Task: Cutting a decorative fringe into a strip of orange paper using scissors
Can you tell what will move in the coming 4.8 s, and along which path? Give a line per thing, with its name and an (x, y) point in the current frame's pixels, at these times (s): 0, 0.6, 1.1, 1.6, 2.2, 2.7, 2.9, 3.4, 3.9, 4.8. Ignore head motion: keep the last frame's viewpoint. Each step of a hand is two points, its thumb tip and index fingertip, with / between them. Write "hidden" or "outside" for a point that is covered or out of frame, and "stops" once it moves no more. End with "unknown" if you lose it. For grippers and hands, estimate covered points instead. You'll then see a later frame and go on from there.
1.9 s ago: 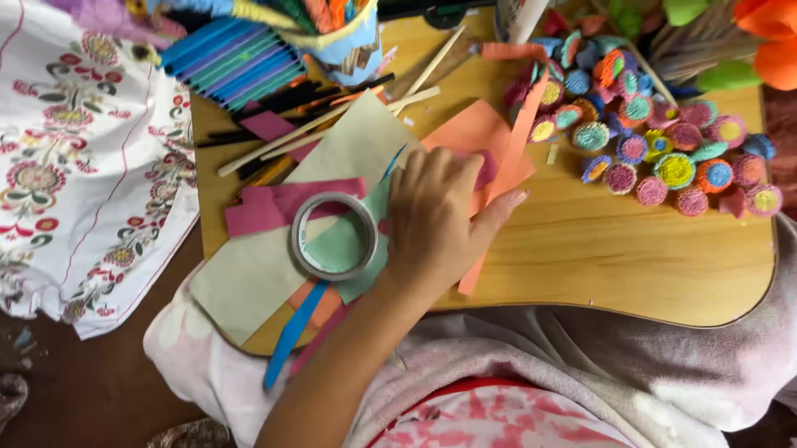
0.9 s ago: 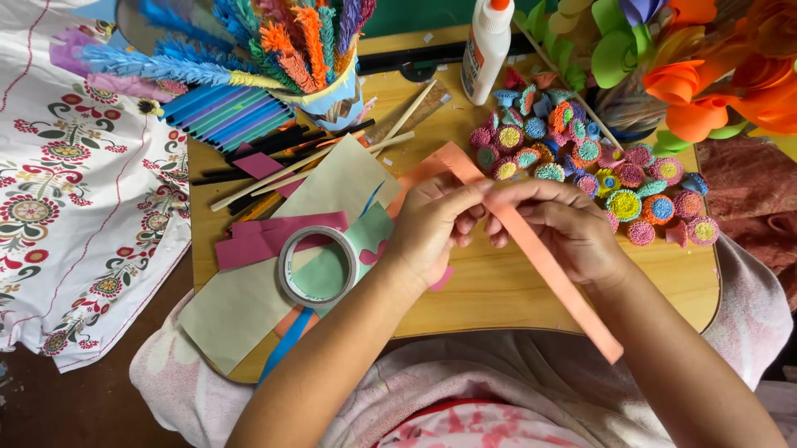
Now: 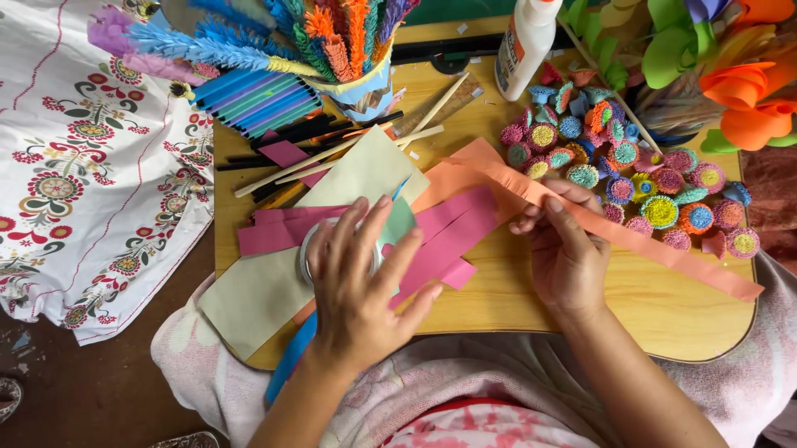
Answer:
orange paper strip: (600, 227) (605, 228) (581, 249) (415, 297) (514, 332) (592, 333) (568, 323) (617, 218) (558, 213) (582, 174)
blue-handled scissors: hidden (412, 242) hidden hidden (501, 295) (575, 292) (549, 279) (379, 268) (363, 251) (428, 229)
pile of colored paper sheets: (417, 224) (390, 213) (402, 204) (374, 208) (411, 221) stops
left hand: (438, 279)/(423, 230) (369, 240)/(370, 204) (408, 233)/(385, 186) (399, 241)/(376, 194) (467, 243)/(446, 188) (485, 260)/(479, 210) (516, 308)/(503, 256) (360, 299)/(376, 267) (347, 279)/(337, 265) (450, 270)/(433, 229)
right hand: (551, 202)/(548, 186) (563, 203)/(562, 188) (491, 202)/(478, 178) (428, 242)/(408, 222) (511, 278)/(483, 247) (572, 272)/(543, 232) (549, 263)/(538, 227) (564, 176)/(513, 159) (499, 191)/(453, 167) (493, 174)/(476, 162)

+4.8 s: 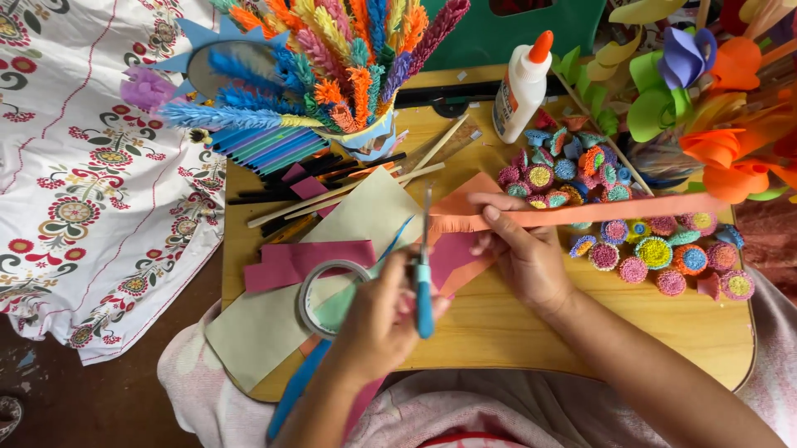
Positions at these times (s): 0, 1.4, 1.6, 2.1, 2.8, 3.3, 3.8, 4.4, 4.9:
orange paper strip: (573, 215) (609, 232) (608, 235) (608, 235) (632, 245) (650, 253) (651, 250) stops
blue-handled scissors: (423, 268) (510, 273) (509, 272) (509, 270) (525, 284) stops
left hand: (445, 306)/(429, 265) (526, 310)/(507, 285) (526, 309)/(504, 288) (528, 307)/(500, 292) (539, 329)/(516, 280) (544, 334)/(526, 287) (540, 334)/(522, 287) (535, 331)/(524, 299) (532, 329)/(520, 300)
right hand: (488, 212)/(472, 200) (535, 230)/(540, 218) (529, 234)/(535, 221) (528, 234)/(537, 222) (555, 250)/(567, 233) (550, 251)/(565, 234) (548, 248)/(560, 230) stops

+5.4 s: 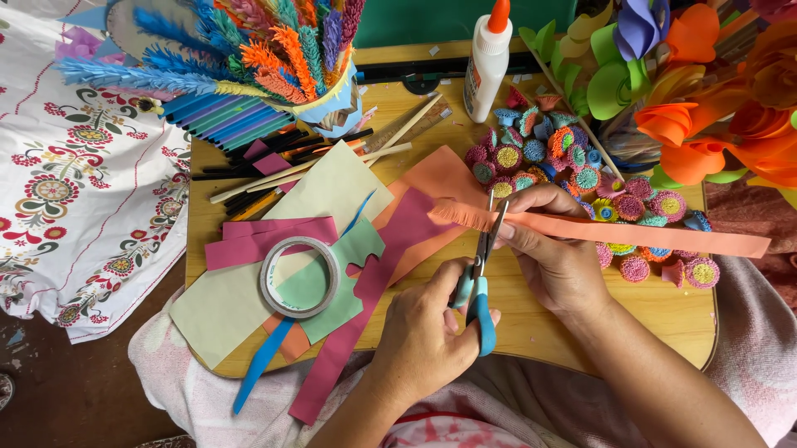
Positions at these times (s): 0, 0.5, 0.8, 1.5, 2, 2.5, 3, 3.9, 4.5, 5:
orange paper strip: (598, 231) (599, 232) (601, 234) (598, 234) (588, 231) (581, 225) stops
left hand: (492, 319)/(477, 283) (494, 319)/(474, 300) (492, 315)/(476, 289) (490, 317)/(472, 295) (483, 318)/(472, 281) (485, 320)/(471, 279) (485, 317)/(469, 281) (485, 311)/(468, 282) (485, 314)/(471, 268) (484, 315)/(469, 273)
right hand: (502, 231)/(513, 212) (501, 230)/(513, 214) (502, 228)/(513, 212) (501, 231)/(510, 213) (507, 231)/(512, 212) (506, 227)/(511, 211) (500, 230)/(506, 218) (495, 233)/(499, 220) stops

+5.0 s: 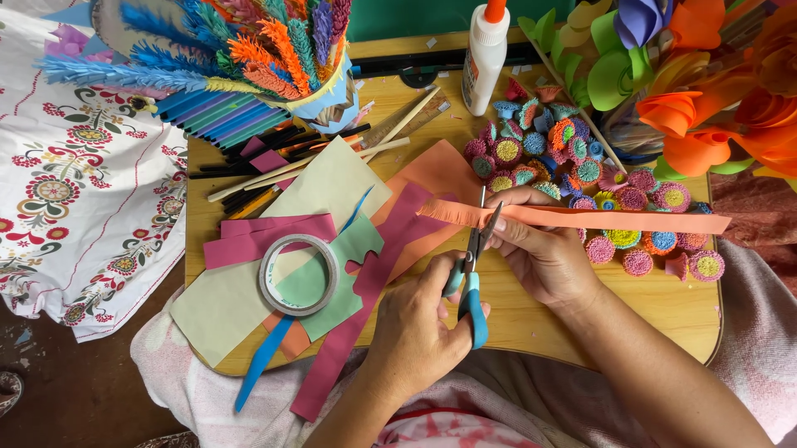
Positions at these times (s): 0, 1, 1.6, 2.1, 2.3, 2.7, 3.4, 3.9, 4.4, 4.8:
orange paper strip: (574, 218) (575, 217) (571, 218) (572, 220) (574, 221) (561, 216) (569, 209) (572, 206) (580, 202) (581, 201)
blue-handled scissors: (471, 266) (470, 265) (467, 263) (466, 264) (466, 264) (468, 265) (471, 267) (461, 274) (446, 270) (446, 273)
left hand: (482, 311)/(467, 268) (481, 310)/(468, 268) (481, 307)/(467, 265) (479, 306)/(467, 267) (479, 307)/(468, 269) (482, 309)/(469, 261) (481, 309)/(468, 264) (457, 316)/(454, 271) (419, 318)/(428, 252) (415, 321)/(426, 254)
right hand: (496, 222)/(492, 211) (495, 226)/(494, 211) (486, 232)/(489, 219) (487, 232)/(488, 221) (487, 233)/(488, 220) (493, 225)/(493, 213) (505, 210)/(502, 199) (508, 203)/(509, 191) (506, 204)/(500, 195) (506, 203)/(502, 194)

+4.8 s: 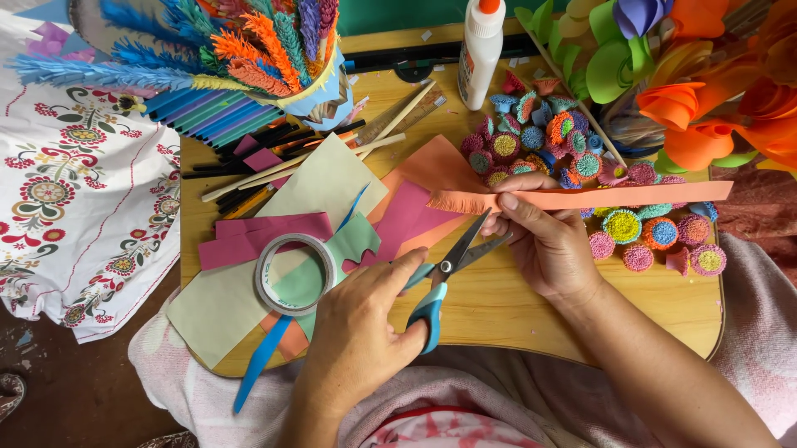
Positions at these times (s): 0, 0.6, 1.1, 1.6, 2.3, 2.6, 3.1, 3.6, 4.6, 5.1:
orange paper strip: (580, 198) (577, 197) (559, 200) (554, 202) (554, 203) (552, 202) (545, 204) stops
blue-handled scissors: (443, 273) (449, 280) (464, 260) (466, 255) (468, 255) (467, 260) (464, 259) stops
left hand: (413, 322)/(423, 254) (451, 324)/(444, 280) (474, 305)/(461, 267) (475, 301)/(462, 262) (478, 300)/(465, 253) (476, 306)/(464, 254) (476, 304)/(464, 256) (478, 301)/(465, 253) (473, 296)/(464, 261) (470, 295)/(461, 262)
right hand: (504, 201)/(500, 191) (509, 198)/(510, 187) (504, 212)/(505, 201) (498, 214)/(504, 205) (497, 215)/(499, 203) (501, 214)/(503, 203) (498, 218)/(505, 209) (494, 219)/(501, 211) (487, 219)/(495, 213) (486, 218)/(492, 211)

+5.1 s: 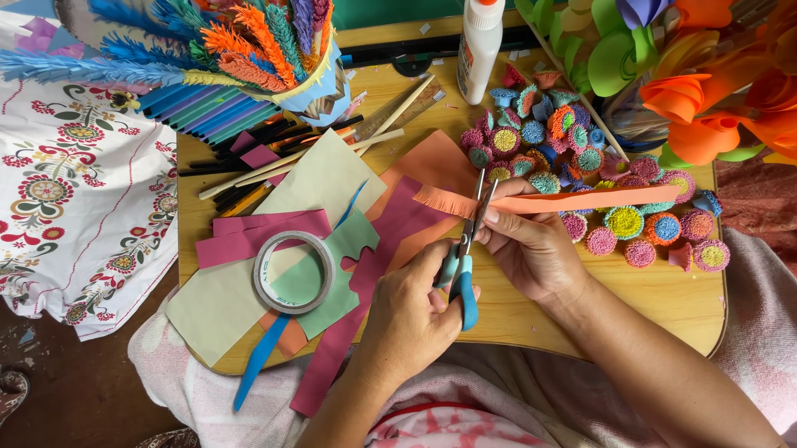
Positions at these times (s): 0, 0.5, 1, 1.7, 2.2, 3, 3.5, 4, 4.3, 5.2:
orange paper strip: (545, 203) (545, 203) (560, 202) (564, 206) (563, 207) (565, 206) (566, 211) (562, 210) (563, 210) (571, 216)
left hand: (470, 293)/(461, 260) (468, 292)/(460, 261) (470, 301)/(461, 260) (476, 296)/(461, 263) (482, 296)/(465, 265) (484, 300)/(469, 278) (481, 301)/(464, 271) stops
right hand: (486, 215)/(492, 207) (487, 214)/(490, 208) (504, 202)/(503, 182) (497, 209)/(498, 188) (493, 210)/(499, 192) (496, 207)/(499, 186) (492, 213)/(496, 192) stops

